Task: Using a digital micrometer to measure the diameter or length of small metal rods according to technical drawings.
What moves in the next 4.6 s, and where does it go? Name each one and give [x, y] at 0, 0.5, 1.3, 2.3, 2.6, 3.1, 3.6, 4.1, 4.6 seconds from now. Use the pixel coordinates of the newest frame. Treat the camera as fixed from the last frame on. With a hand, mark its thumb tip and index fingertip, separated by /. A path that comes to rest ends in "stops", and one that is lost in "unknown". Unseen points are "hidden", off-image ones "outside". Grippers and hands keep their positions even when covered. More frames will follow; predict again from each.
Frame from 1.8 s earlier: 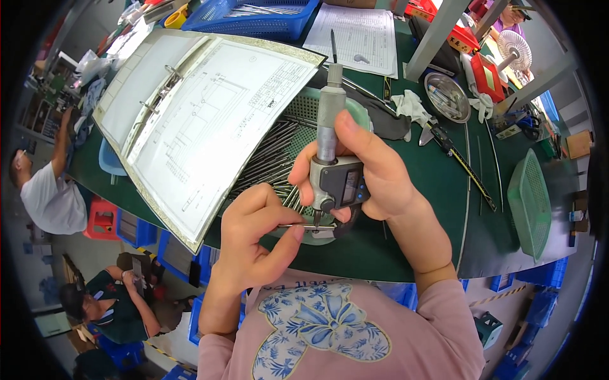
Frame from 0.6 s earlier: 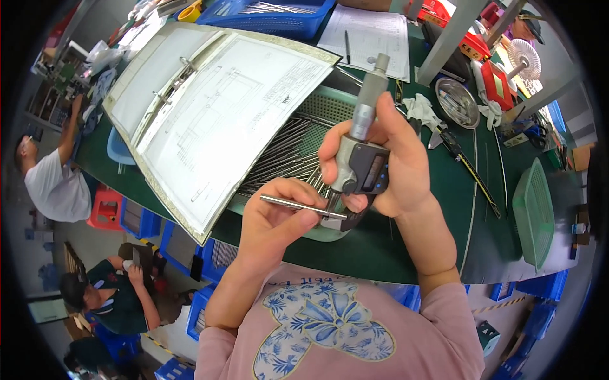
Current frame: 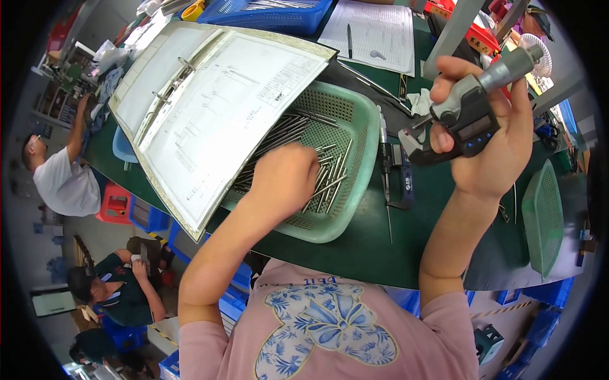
gray digital micrometer: [463, 114] [442, 115] [380, 142] [371, 143] [370, 142] [374, 144] [369, 145] [381, 155] [377, 158]
small steel rod: hidden hidden [311, 174] [302, 175] [303, 176] [305, 182] [289, 176] [327, 207] [329, 209]
left hand: [314, 174]/[311, 171] [318, 146]/[314, 145] [296, 172]/[309, 154] [297, 182]/[301, 156] [302, 182]/[305, 158] [306, 191]/[309, 159] [289, 180]/[287, 162] [312, 209]/[319, 196] [312, 210]/[318, 198]
right hand: [522, 80]/[441, 57] [502, 72]/[413, 70] [420, 83]/[354, 112] [419, 81]/[340, 121] [413, 82]/[335, 118] [409, 80]/[339, 121] [402, 82]/[327, 119] [409, 82]/[334, 132] [403, 84]/[333, 139]

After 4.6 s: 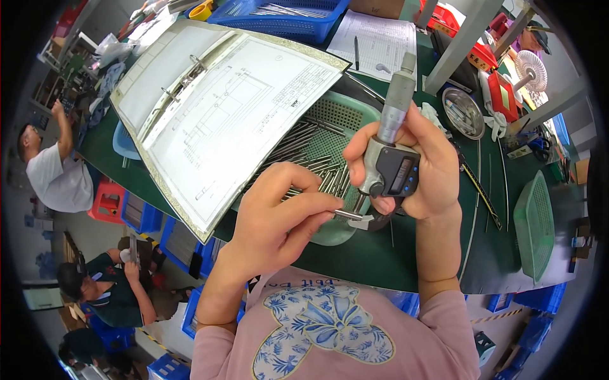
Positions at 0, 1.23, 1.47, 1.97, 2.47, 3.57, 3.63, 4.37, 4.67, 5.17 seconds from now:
gray digital micrometer: [390, 166] [389, 172] [388, 172] [377, 163] [382, 164] [381, 168] [381, 168] [398, 151] [462, 138] [441, 141]
small steel rod: [343, 213] [337, 213] [336, 211] [298, 195] [299, 200] [298, 199] [297, 199] [283, 183] hidden hidden
left hand: [325, 214]/[334, 202] [319, 214]/[328, 203] [319, 213]/[326, 203] [322, 218]/[322, 188] [329, 217]/[331, 201] [328, 219]/[328, 202] [329, 219]/[329, 202] [314, 197]/[313, 190] [317, 202]/[307, 202] [294, 156]/[291, 151]
right hand: [415, 101]/[352, 147] [423, 103]/[353, 157] [425, 98]/[351, 152] [412, 99]/[348, 147] [413, 100]/[346, 144] [415, 103]/[342, 147] [417, 103]/[343, 148] [442, 93]/[361, 119] [512, 103]/[439, 93] [494, 97]/[418, 100]

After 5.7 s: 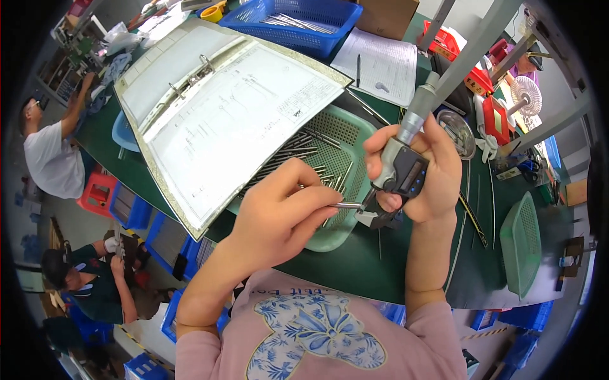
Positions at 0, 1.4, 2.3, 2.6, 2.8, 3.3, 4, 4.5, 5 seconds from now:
gray digital micrometer: [401, 166] [385, 170] [384, 171] [381, 171] [378, 172] [373, 170] [379, 169] [391, 170] [388, 178]
small steel rod: [343, 205] [307, 195] [304, 194] [303, 194] [300, 193] [328, 208] [306, 177] [312, 198] [324, 211]
right hand: [433, 113]/[372, 140] [414, 115]/[355, 154] [416, 116]/[359, 154] [412, 116]/[354, 155] [407, 116]/[349, 153] [349, 181]/[342, 161] [345, 177]/[353, 155] [431, 119]/[370, 145] [424, 117]/[363, 158]

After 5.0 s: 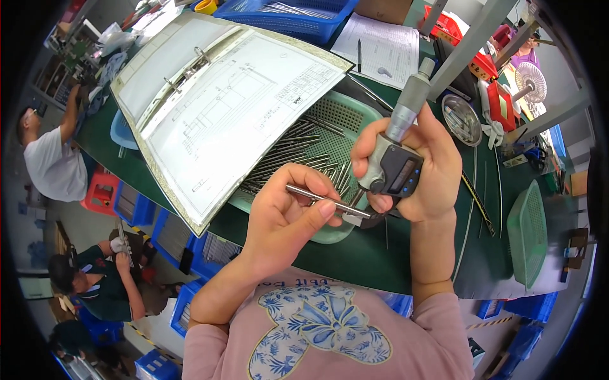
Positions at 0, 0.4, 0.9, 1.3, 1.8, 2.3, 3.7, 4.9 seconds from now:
gray digital micrometer: [393, 165] [391, 168] [385, 166] [382, 164] [382, 166] [375, 155] [338, 141] [439, 193]
small steel rod: [327, 201] [327, 202] [321, 200] [316, 193] [318, 198] [315, 189] [308, 188] [293, 156]
left hand: [332, 206]/[324, 189] [330, 205]/[323, 189] [323, 205]/[315, 182] [321, 202]/[313, 182] [324, 207]/[316, 186] [322, 196]/[313, 178] [317, 185]/[310, 173] [303, 161]/[298, 154]
right hand: [429, 101]/[366, 145] [426, 104]/[364, 149] [423, 102]/[356, 149] [416, 102]/[356, 140] [419, 103]/[354, 147] [411, 103]/[352, 134] [368, 136]/[343, 142] [441, 187]/[450, 190]

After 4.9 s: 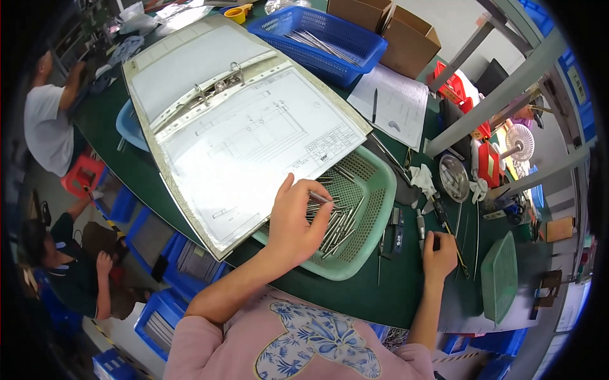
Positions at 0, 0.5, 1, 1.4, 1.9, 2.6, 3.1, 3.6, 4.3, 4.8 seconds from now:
gray digital micrometer: [428, 239] [433, 242] [438, 245] [445, 249] stops
black digital micrometer: [393, 231] [406, 228] [409, 221] [484, 208] [415, 210] [420, 218] [419, 222] [413, 219] [406, 220] [391, 212]
small steel rod: [319, 198] [327, 200] [321, 199] [319, 193] [332, 216] [345, 226] [348, 229] [348, 231] [346, 232] [337, 226]
left hand: [327, 204]/[324, 197] [334, 207]/[331, 199] [326, 206]/[322, 198] [327, 197]/[321, 187] [332, 221]/[333, 204] [347, 229]/[346, 217] [349, 230]/[349, 219] [350, 230]/[350, 223] [348, 233]/[349, 225] [334, 225]/[339, 216]
right hand: [429, 234]/[436, 236] [409, 232]/[418, 227] [409, 211]/[413, 221] [498, 210]/[479, 186] [469, 178]/[416, 195] [474, 180]/[422, 206] [466, 185]/[423, 215] [465, 179]/[416, 210] [458, 180]/[405, 209] [443, 173]/[394, 200]

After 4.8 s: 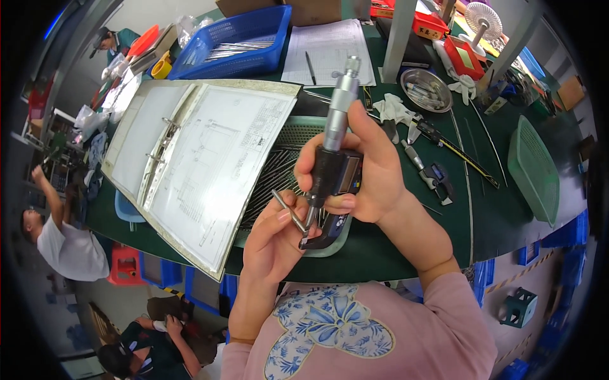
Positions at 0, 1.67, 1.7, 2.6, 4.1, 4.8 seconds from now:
black digital micrometer: [333, 173] [341, 167] [340, 168] [327, 172] [402, 119] [364, 146]
small steel rod: [290, 211] [317, 229] [317, 229] [298, 227] hidden hidden
left hand: [284, 212]/[289, 200] [306, 220]/[311, 205] [306, 220]/[311, 205] [288, 218]/[296, 201] [320, 194]/[318, 188] [323, 212]/[327, 199]
right hand: [362, 100]/[306, 165] [357, 103]/[310, 156] [357, 102]/[310, 157] [351, 101]/[297, 166] [426, 75]/[386, 88] [380, 90]/[338, 130]

